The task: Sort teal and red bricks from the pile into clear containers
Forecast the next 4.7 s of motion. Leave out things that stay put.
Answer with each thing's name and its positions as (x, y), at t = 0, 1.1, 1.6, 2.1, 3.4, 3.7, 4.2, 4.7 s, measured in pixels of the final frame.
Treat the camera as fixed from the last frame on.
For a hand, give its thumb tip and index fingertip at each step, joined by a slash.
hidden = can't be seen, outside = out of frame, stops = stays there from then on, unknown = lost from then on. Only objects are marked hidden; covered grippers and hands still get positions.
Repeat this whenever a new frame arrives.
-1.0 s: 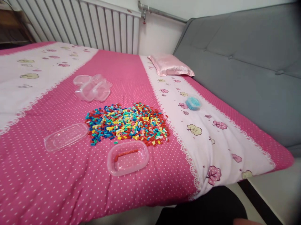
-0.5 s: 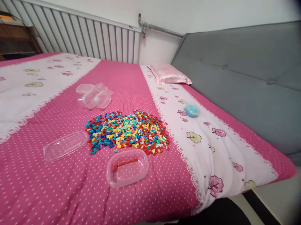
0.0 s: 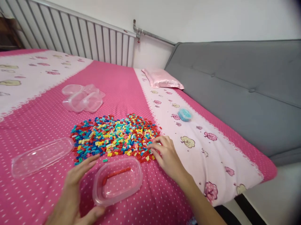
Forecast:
clear plastic container: (118, 181) (124, 185) (122, 187) (124, 189) (126, 191) (126, 190) (130, 189) (133, 186)
small red brick: hidden (139, 162) hidden hidden hidden hidden hidden (128, 173)
left hand: (105, 201)/(96, 164) (117, 204)/(108, 171) (119, 207)/(110, 173) (121, 207)/(113, 174) (120, 206)/(115, 176) (119, 206)/(115, 174) (124, 206)/(116, 175) (124, 206)/(115, 174)
right hand: (153, 148)/(146, 148) (144, 161)/(141, 165) (134, 171)/(126, 179) unknown

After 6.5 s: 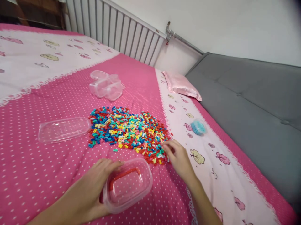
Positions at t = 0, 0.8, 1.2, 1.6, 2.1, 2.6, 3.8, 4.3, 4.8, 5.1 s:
clear plastic container: (128, 185) (129, 186) (129, 186) (129, 188) (129, 190) (129, 191) (132, 189) stops
small red brick: hidden (154, 155) (155, 152) hidden hidden hidden (142, 183) (142, 183) (142, 181) (142, 180)
left hand: (115, 195)/(124, 169) (118, 197)/(125, 170) (120, 199)/(126, 170) (120, 200)/(126, 172) (123, 207)/(128, 172) (125, 209)/(129, 172) (125, 206)/(129, 172) stops
right hand: (166, 144)/(162, 146) (157, 155)/(156, 157) (159, 153)/(157, 153) (147, 177)/(142, 185) (147, 175)/(145, 182) (147, 172)/(144, 182) (144, 191)/(142, 186) (144, 193)/(144, 186) (144, 195)/(143, 185) (145, 195)/(142, 183)

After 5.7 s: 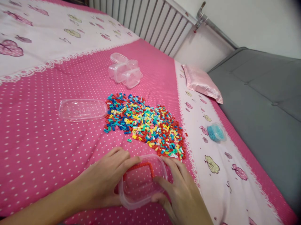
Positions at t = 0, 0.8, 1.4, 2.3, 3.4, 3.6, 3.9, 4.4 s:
clear plastic container: (143, 181) (142, 180) (141, 180) (142, 178) (148, 175) (148, 175) (146, 175) (143, 178)
right hand: (155, 190)/(155, 181) (149, 188)/(151, 169) (146, 182)/(147, 167) (191, 154)/(180, 147) (144, 137)/(145, 139) (148, 136)/(155, 138) (152, 133)/(152, 133) (151, 136)/(151, 135)

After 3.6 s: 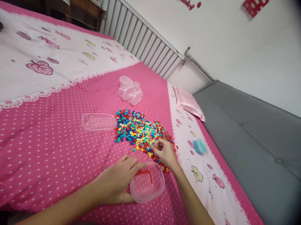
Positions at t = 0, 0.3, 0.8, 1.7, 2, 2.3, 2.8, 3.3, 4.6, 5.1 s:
small red brick: hidden hidden hidden (154, 150) (156, 165) (153, 174) (152, 174) hidden hidden hidden
left hand: (138, 200)/(146, 169) (139, 198)/(146, 170) (137, 195)/(146, 169) (138, 194)/(146, 168) (140, 194)/(143, 158) (149, 174)/(154, 175) (147, 167)/(152, 176) (159, 174)/(154, 183) (158, 175)/(157, 183) (160, 175)/(159, 184)
right hand: (150, 147)/(156, 149) (154, 144)/(154, 145) (153, 146)/(153, 145) (153, 151)/(153, 150) (153, 164)/(157, 167) (150, 171)/(154, 178) (153, 173)/(152, 176) (181, 161)/(179, 159) (180, 162)/(178, 162) (179, 162)/(178, 163)

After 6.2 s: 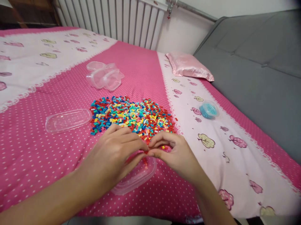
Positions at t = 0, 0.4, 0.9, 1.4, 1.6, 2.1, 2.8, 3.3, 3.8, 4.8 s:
left hand: (147, 150)/(146, 154) (148, 160)/(139, 168) (115, 138)/(117, 140) (131, 128)/(131, 130) (130, 128)/(129, 131) (128, 130)/(132, 133) (142, 162)/(138, 171) (142, 165)/(138, 172) (147, 165)/(140, 171) (146, 164)/(139, 169)
right hand: (146, 150)/(151, 149) (163, 139)/(164, 141) (163, 136)/(163, 141) (164, 137)/(163, 141) (164, 137)/(164, 142) (163, 138)/(163, 143) (162, 139)/(161, 144) (157, 157)/(154, 146) (158, 166)/(144, 151) (158, 164)/(146, 152)

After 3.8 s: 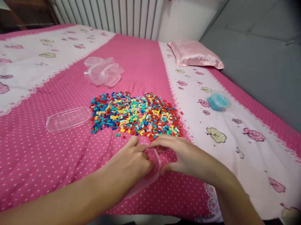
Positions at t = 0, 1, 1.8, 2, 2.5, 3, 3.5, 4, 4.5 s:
clear plastic container: (144, 174) (143, 173) (143, 173) (142, 173) (142, 172) (140, 172) (133, 170) (133, 171) (129, 173)
left hand: (150, 163)/(143, 169) (149, 161)/(141, 167) (153, 163)/(144, 167) (152, 164)/(144, 170) (152, 162)/(144, 169) (153, 158)/(143, 166) (92, 157)/(104, 147) (126, 179)/(118, 151) (122, 180)/(118, 157)
right hand: (161, 164)/(145, 149) (162, 162)/(147, 149) (160, 165)/(147, 148) (160, 165)/(148, 150) (161, 163)/(147, 148) (161, 163)/(148, 150) (159, 178)/(146, 146) (160, 132)/(157, 129) (136, 134)/(133, 131)

